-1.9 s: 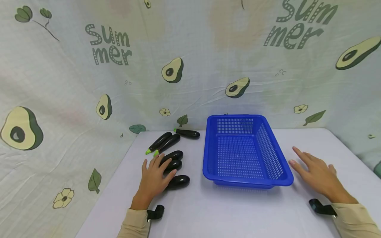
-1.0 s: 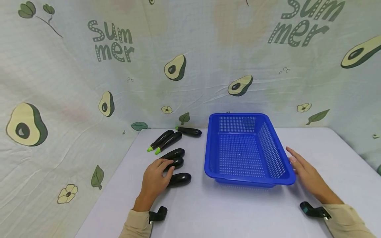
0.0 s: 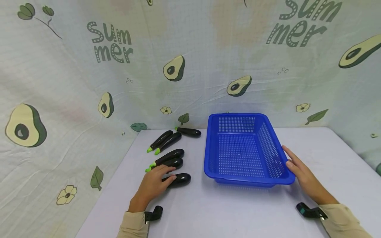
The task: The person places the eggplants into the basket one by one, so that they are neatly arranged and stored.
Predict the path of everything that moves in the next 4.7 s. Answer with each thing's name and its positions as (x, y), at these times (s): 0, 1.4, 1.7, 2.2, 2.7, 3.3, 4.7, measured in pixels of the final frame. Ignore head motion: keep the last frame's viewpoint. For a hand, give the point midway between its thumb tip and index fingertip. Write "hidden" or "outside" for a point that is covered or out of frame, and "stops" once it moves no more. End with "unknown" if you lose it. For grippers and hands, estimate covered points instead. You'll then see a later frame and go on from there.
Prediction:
dark purple eggplant with green stem: (174, 181) (174, 178) (176, 174) (178, 169) (176, 158) (179, 150) (198, 131)
left hand: (176, 175) (177, 181) (178, 176) (180, 170) (178, 159) (182, 150) (201, 131)

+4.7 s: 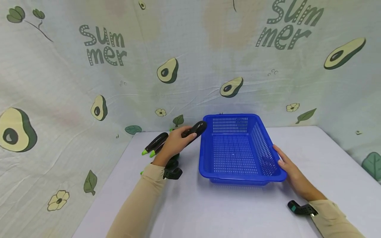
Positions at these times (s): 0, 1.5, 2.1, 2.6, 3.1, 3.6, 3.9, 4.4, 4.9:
dark purple eggplant with green stem: (192, 132) (216, 123) (222, 125) (227, 123) (231, 124) (230, 124) (231, 126) (233, 129) (233, 131)
left hand: (195, 132) (219, 124) (225, 126) (232, 123) (235, 124) (234, 124) (235, 127) (236, 129) (237, 132)

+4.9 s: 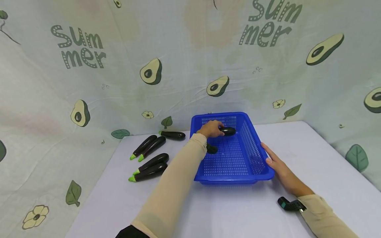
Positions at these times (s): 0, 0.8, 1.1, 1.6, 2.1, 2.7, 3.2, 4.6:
left hand: (226, 131) (227, 134) (227, 134) (226, 132) (223, 131) (220, 139) (195, 144) (169, 159)

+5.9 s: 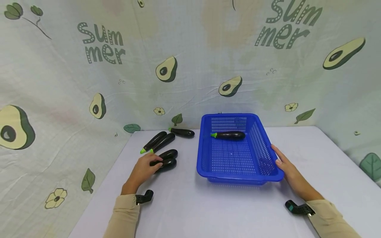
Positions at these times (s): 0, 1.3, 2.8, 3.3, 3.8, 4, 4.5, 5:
dark purple eggplant with green stem: (161, 167) (159, 166) (165, 158) (168, 159) (169, 160) (171, 161) (174, 160) (179, 155)
left hand: (162, 164) (161, 168) (168, 160) (171, 160) (173, 161) (174, 162) (176, 160) (180, 154)

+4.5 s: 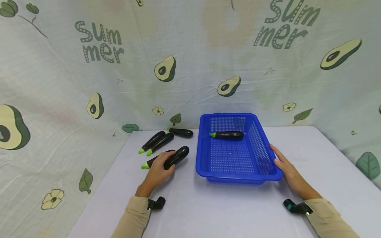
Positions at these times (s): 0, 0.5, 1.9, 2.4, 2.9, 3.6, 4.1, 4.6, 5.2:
dark purple eggplant with green stem: (174, 159) (178, 154) (191, 136) (198, 133) (205, 133) (211, 134) (214, 133) (217, 133) (221, 131)
left hand: (175, 160) (179, 154) (192, 135) (200, 133) (207, 133) (214, 134) (218, 133) (221, 134) (224, 131)

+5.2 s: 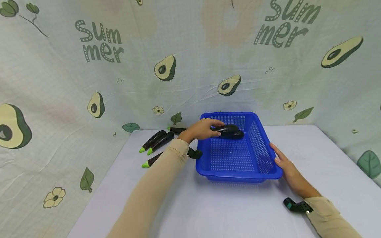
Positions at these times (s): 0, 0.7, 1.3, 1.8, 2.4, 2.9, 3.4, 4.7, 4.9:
dark purple eggplant with green stem: (221, 130) (223, 129) (229, 127) (231, 129) (232, 132) (231, 134) (230, 134) (230, 140) (230, 140)
left hand: (225, 130) (227, 129) (233, 127) (234, 128) (235, 132) stops

